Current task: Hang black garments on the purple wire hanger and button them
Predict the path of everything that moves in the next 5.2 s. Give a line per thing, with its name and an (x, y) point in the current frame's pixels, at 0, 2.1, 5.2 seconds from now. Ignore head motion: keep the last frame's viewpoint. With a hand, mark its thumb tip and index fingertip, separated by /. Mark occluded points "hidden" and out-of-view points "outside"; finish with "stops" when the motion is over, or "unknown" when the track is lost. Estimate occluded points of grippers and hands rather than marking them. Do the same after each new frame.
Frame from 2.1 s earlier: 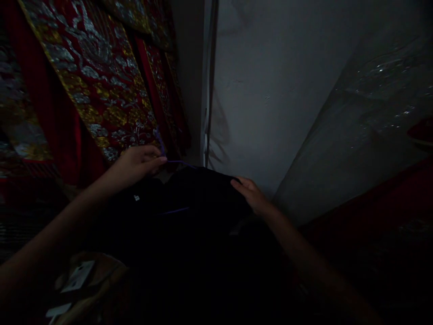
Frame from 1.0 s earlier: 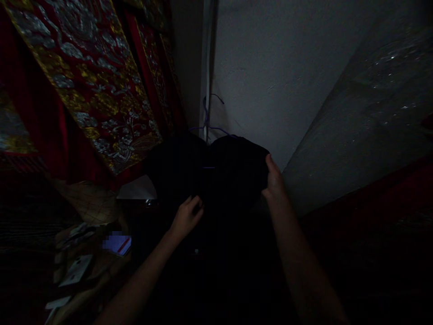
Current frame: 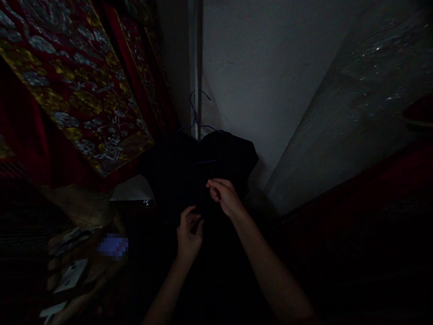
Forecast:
black short-sleeved garment: (198, 226) (200, 260) (200, 225)
purple wire hanger: (200, 144) (200, 144) (164, 156)
left hand: (202, 222)/(195, 209) (198, 197)/(200, 195) (167, 133)/(164, 139)
right hand: (207, 179)/(208, 187) (200, 205)/(192, 200) (263, 132)/(219, 157)

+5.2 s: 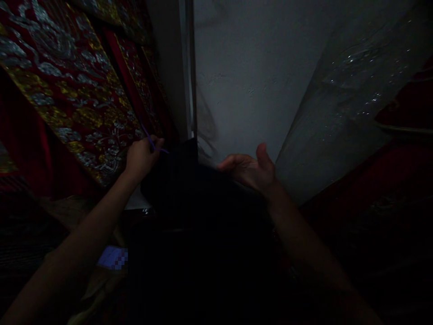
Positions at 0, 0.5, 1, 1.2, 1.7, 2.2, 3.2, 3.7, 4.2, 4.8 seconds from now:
black short-sleeved garment: (200, 230) (169, 261) (194, 222) (194, 229) (194, 226) (191, 228) (201, 232) (200, 234) (186, 238) (202, 268)
purple wire hanger: (162, 164) (167, 193) (197, 141) (195, 152) stops
left hand: (165, 142)/(162, 148) (203, 168)/(209, 167) (167, 193)/(168, 187) (173, 203)/(166, 194) (189, 217)/(182, 213) (171, 213)/(163, 210) (203, 210)/(202, 205) (199, 157)/(200, 158) (136, 190)/(138, 194) (196, 201)/(196, 199)
right hand: (253, 139)/(215, 164) (200, 196)/(198, 167) (220, 161)/(225, 130) (217, 172)/(219, 139) (200, 212)/(200, 223) (204, 217)/(203, 224) (201, 152)/(198, 159) (203, 161)/(203, 170) (206, 200)/(204, 209) (199, 212)/(193, 208)

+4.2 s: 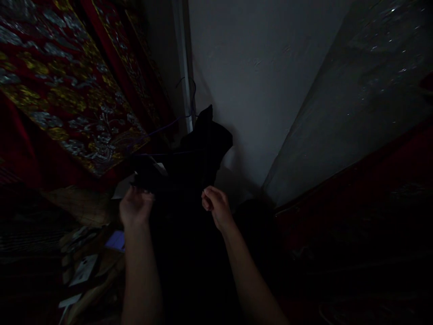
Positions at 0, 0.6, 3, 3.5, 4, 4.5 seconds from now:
black short-sleeved garment: (186, 226) (201, 255) (198, 213) (198, 219) (178, 231) (191, 210)
purple wire hanger: (189, 135) (189, 135) (193, 131) (175, 134) (160, 172) (192, 131)
left hand: (132, 179)/(135, 183) (194, 190)/(195, 187) (160, 131)/(160, 130) (174, 113)/(193, 123) (147, 150)/(148, 152) (181, 179)/(190, 163)
right hand: (206, 188)/(204, 197) (198, 200)/(192, 197) (255, 132)/(245, 140) (241, 189)/(226, 176) (217, 152)/(219, 162) (245, 122)/(242, 130)

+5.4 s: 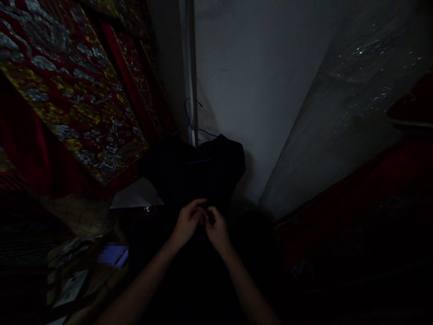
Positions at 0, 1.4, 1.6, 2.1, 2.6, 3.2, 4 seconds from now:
black short-sleeved garment: (196, 226) (202, 229) (203, 231) (204, 229) (217, 235) (191, 258) (207, 243)
left hand: (205, 211)/(208, 203) (193, 161)/(183, 153) (192, 163)/(183, 159) (194, 157)/(184, 153) (186, 158)/(173, 154) unknown
right hand: (206, 219)/(204, 215) (194, 145)/(194, 150) (190, 137)/(190, 141) (196, 140)/(200, 148) (273, 153)/(268, 161) (213, 207)/(211, 202) (210, 153)/(202, 155)

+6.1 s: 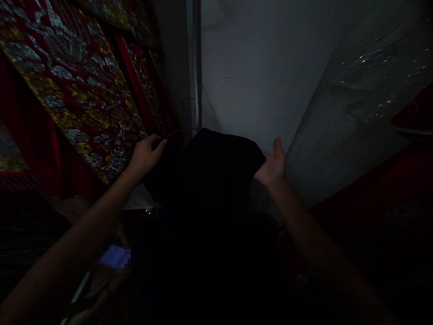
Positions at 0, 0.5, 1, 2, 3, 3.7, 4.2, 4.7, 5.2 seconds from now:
black short-sleeved garment: (203, 221) (190, 235) (196, 223) (191, 226) (188, 228) (201, 234) (203, 236) (188, 238) (205, 263)
purple wire hanger: (188, 143) (176, 173) (211, 145) (200, 150) stops
left hand: (166, 141)/(165, 144) (188, 152)/(192, 162) (152, 158)/(171, 159) (181, 218)/(180, 215) (172, 219)/(154, 211) (212, 224)/(210, 226) (203, 152)/(206, 154) (142, 166)/(147, 166) (186, 200)/(188, 200)
right hand: (250, 142)/(236, 146) (207, 192)/(203, 166) (229, 165)/(238, 142) unknown

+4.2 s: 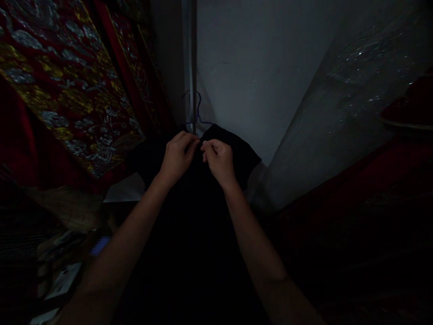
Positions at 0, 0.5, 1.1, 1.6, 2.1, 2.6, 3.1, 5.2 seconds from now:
black short-sleeved garment: (196, 226) (182, 228) (198, 251) (197, 253) (195, 237) (195, 232) (193, 234) (200, 220)
purple wire hanger: (198, 137) (198, 137) (198, 137) (198, 137) (198, 137) (208, 137) (212, 138) (197, 139)
left hand: (197, 142)/(201, 144) (132, 157)/(137, 156) (180, 190)/(182, 191) (185, 192)/(196, 192) (191, 214)/(187, 216) (157, 169)/(156, 172) (155, 168)/(142, 176) (158, 140)/(160, 140)
right hand: (202, 141)/(200, 151) (199, 187)/(198, 194) (210, 195)/(211, 202) (197, 201)/(193, 205) (204, 152)/(201, 157) (228, 152)/(237, 161) (227, 154)/(236, 163) (252, 147)/(237, 154)

